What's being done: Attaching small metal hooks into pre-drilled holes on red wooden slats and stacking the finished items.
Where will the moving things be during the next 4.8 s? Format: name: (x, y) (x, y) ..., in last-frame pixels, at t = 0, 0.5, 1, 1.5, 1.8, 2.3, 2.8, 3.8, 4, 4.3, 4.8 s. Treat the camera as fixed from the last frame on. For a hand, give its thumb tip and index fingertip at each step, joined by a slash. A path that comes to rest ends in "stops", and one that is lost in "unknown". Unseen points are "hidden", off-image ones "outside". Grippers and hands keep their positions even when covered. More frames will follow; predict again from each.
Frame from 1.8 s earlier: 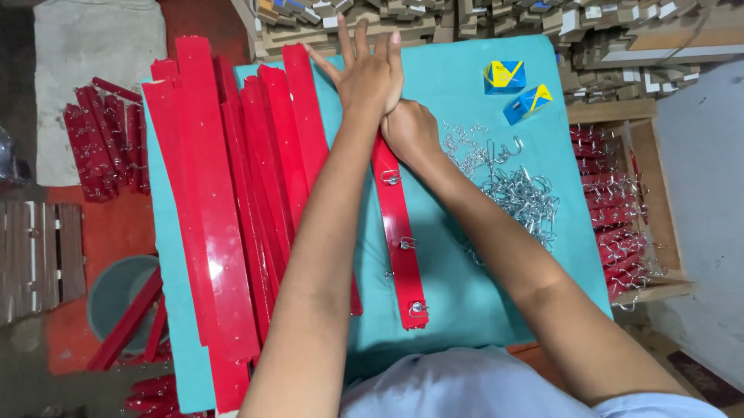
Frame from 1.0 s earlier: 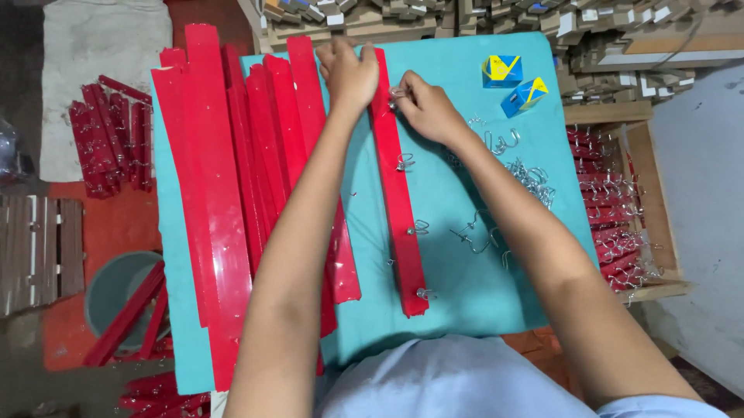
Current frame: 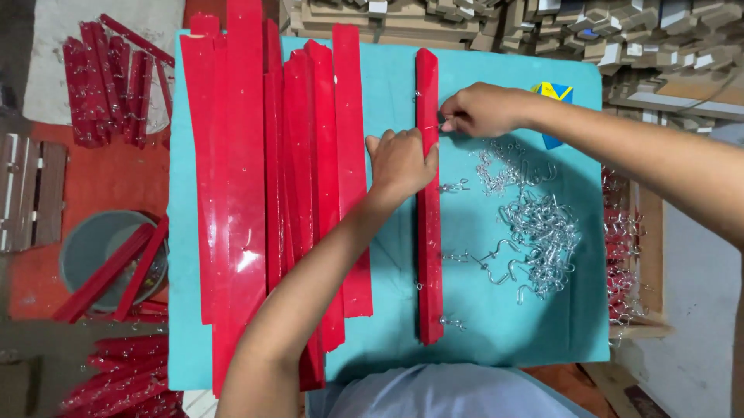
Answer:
red wooden slat with hooks: (429, 200) (431, 201) (425, 217) (425, 221) (424, 218) (427, 215) (432, 212) stops
metal double hook: (445, 125) (443, 139) (441, 154) stops
metal double hook: hidden hidden hidden (534, 170) (515, 147) (531, 126) (531, 134) (457, 103) (459, 97) (454, 92) (453, 94)
left hand: (435, 150)/(418, 153) (436, 152)/(420, 156) (430, 179)/(405, 179) (415, 165)/(396, 175) (417, 114)/(393, 127) (438, 123)/(406, 113) (439, 113)/(420, 112) (436, 121)/(420, 122) stops
right hand: (445, 132)/(455, 132) (444, 134)/(440, 130) (517, 181)/(521, 173) (532, 176)/(537, 169) (514, 156)/(520, 150) (528, 136)/(532, 129) (531, 139)/(531, 135) (464, 105)/(465, 109) (466, 96)/(465, 103) (467, 91)/(465, 98) (473, 93)/(467, 93)

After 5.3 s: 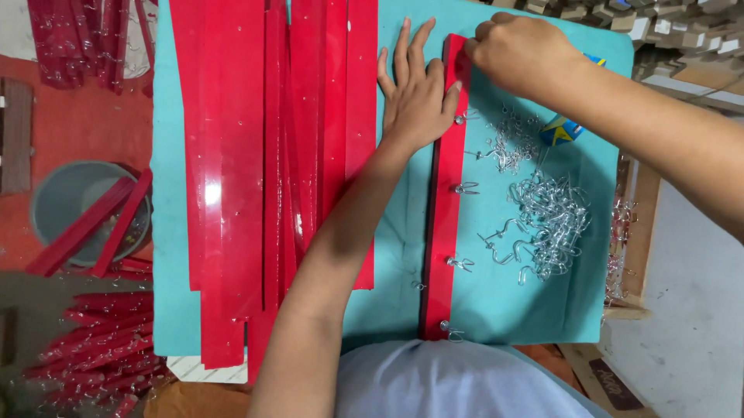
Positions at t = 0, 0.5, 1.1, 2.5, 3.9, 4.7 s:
red wooden slat with hooks: (445, 188) (447, 197) (452, 192) (665, 308) (677, 212) (635, 191)
left hand: (458, 83)/(443, 81) (458, 81)/(447, 79) (458, 79)/(446, 84) (676, 308)/(652, 293) (663, 224)/(653, 204) (575, 183)/(574, 173)
right hand: (498, 56)/(488, 53) (490, 53)/(484, 50) (488, 55)/(473, 59) (727, 301)/(707, 295) (661, 210)/(648, 212) (636, 230)/(629, 221)

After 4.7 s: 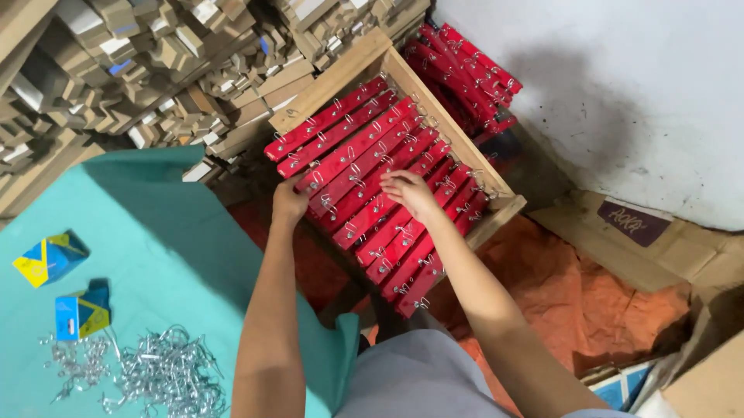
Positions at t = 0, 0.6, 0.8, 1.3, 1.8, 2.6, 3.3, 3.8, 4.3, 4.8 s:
red wooden slat with hooks: (356, 146) (339, 159) (339, 159) hidden hidden hidden hidden hidden hidden hidden
left hand: (309, 187)/(306, 174) (342, 252)/(339, 229) (293, 377)/(299, 338) outside outside outside outside outside outside outside
right hand: (391, 178)/(383, 172) (353, 231)/(345, 223) (315, 284)/(311, 288) outside outside outside outside outside outside outside

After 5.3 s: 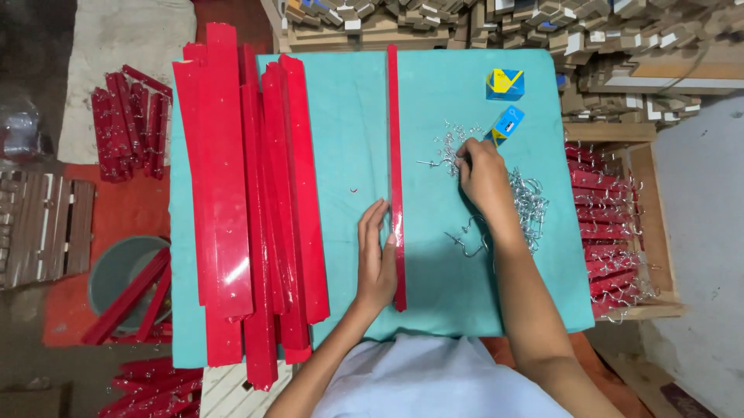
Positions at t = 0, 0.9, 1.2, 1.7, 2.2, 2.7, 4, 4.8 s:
red wooden slat: (396, 176) (394, 178) (395, 175) (391, 175) (387, 170) stops
small metal screw eye: hidden (473, 147) (467, 145) (397, 82) (394, 82) (394, 85) (392, 81) (388, 80)
left hand: (389, 234)/(388, 203) (385, 235)/(382, 206) (398, 240)/(384, 205) (406, 246)/(387, 203) (404, 248)/(388, 203) stops
right hand: (459, 161)/(461, 152) (477, 147)/(477, 144) (472, 147)/(467, 142) (408, 81)/(401, 83) (402, 81)/(398, 83) (403, 90)/(389, 72) (389, 81)/(399, 91) (385, 79)/(394, 87)

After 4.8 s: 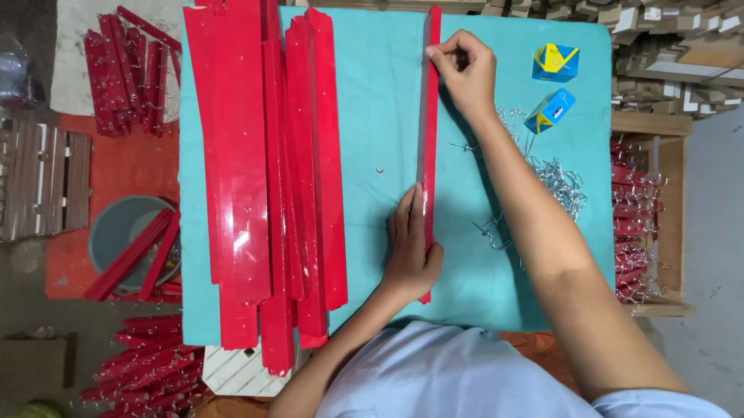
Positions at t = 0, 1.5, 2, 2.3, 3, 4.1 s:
right hand: (429, 47)/(438, 57) (448, 47)/(435, 39) (442, 56)/(436, 45) (445, 51)/(437, 53) (465, 47)/(447, 46) (466, 59)/(457, 56)

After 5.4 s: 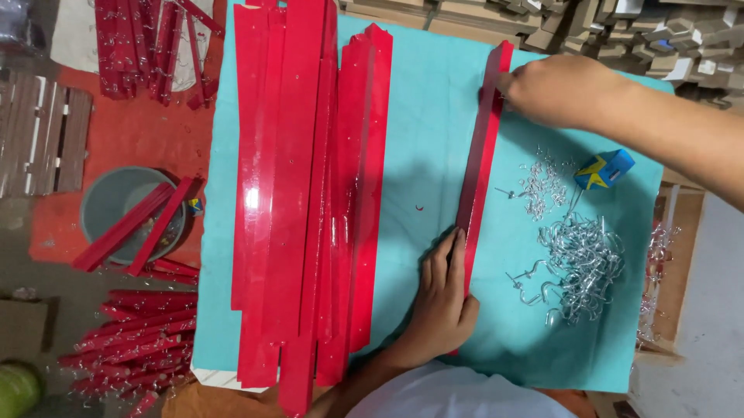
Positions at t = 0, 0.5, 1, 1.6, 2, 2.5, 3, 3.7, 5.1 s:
red wooden slat: (478, 197) (475, 198) (475, 199) (473, 200) (475, 197) (476, 197) (477, 200) (483, 190) (475, 220)
small metal screw eye: hidden hidden hidden hidden hidden hidden (499, 95) (502, 78) hidden
left hand: (464, 294)/(463, 238) (464, 293)/(463, 237) (466, 295)/(462, 238) (464, 295)/(462, 238) (465, 293)/(463, 237) (466, 292)/(464, 235) (468, 291)/(468, 237) (471, 276)/(469, 226) (456, 323)/(462, 265)
right hand: (512, 106)/(517, 95) (502, 101)/(510, 106) (520, 93)/(500, 90) (521, 88)/(497, 77) (499, 100)/(504, 109) (515, 93)/(511, 95) (495, 103)/(514, 125) (528, 169)/(529, 162) (477, 288)/(480, 288)

